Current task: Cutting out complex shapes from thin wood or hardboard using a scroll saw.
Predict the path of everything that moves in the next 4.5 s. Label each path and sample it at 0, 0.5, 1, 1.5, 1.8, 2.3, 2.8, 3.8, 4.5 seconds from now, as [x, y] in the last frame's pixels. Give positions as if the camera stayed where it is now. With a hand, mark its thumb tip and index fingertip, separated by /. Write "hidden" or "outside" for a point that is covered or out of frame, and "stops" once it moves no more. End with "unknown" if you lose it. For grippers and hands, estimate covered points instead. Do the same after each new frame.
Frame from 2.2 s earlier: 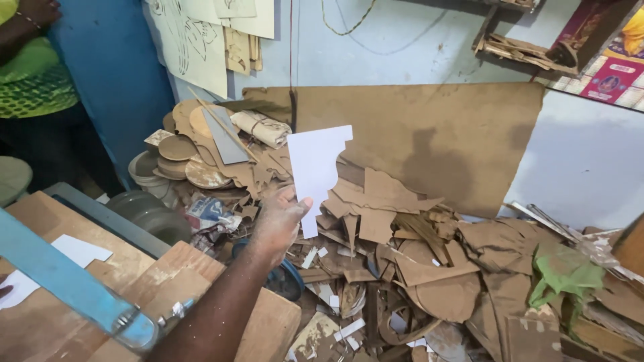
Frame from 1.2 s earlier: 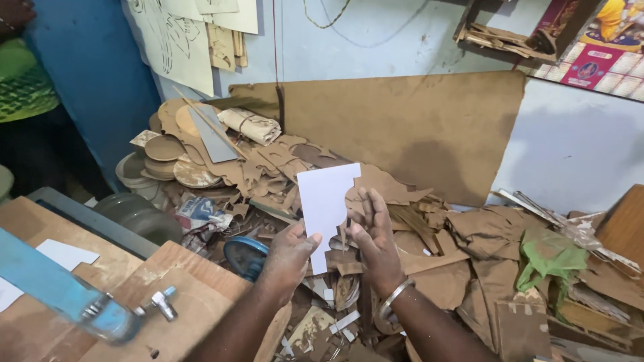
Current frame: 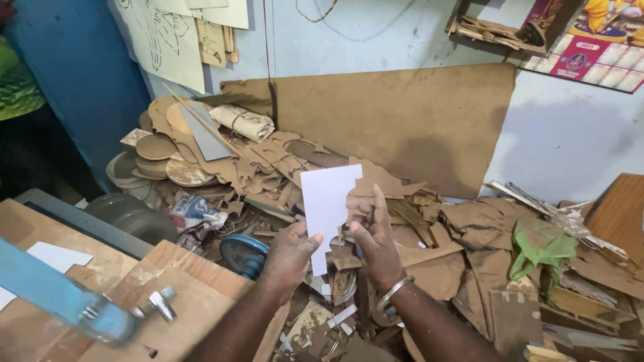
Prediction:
right hand: [353, 226]/[375, 187] [355, 222]/[380, 184] [357, 225]/[378, 189] [348, 240]/[368, 202] [343, 246]/[366, 206] [354, 221]/[379, 183] [356, 224]/[379, 185] [347, 238]/[372, 198] [355, 223]/[381, 183]

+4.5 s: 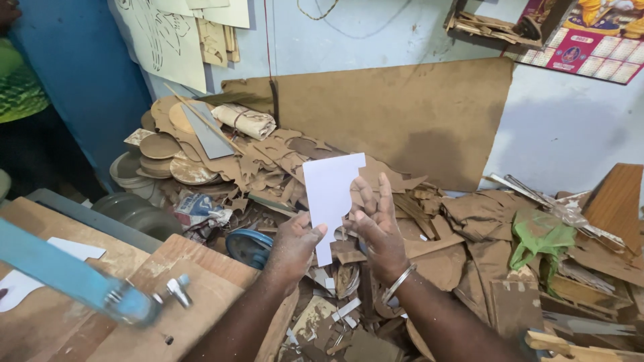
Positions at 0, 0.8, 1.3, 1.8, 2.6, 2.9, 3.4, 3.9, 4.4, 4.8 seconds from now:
white cut-out board piece with curved edge: [328, 198] [322, 193] [321, 201] [325, 206] [316, 191] [317, 191] [322, 190] [325, 195] [329, 203] [326, 207]
left hand: [325, 226]/[333, 217] [322, 223]/[329, 212] [321, 230]/[328, 220] [324, 234]/[330, 223] [316, 222]/[323, 211] [317, 220]/[322, 208] [321, 219]/[326, 209] [322, 224]/[328, 213] [324, 233]/[331, 219] [321, 235]/[329, 224]
right hand: [359, 214]/[384, 175] [349, 244]/[369, 201] [353, 233]/[375, 194] [358, 217]/[381, 178] [342, 243]/[360, 200] [340, 246]/[360, 203] [344, 243]/[367, 200] [358, 228]/[386, 187] [368, 219]/[394, 178] [374, 219]/[400, 180]

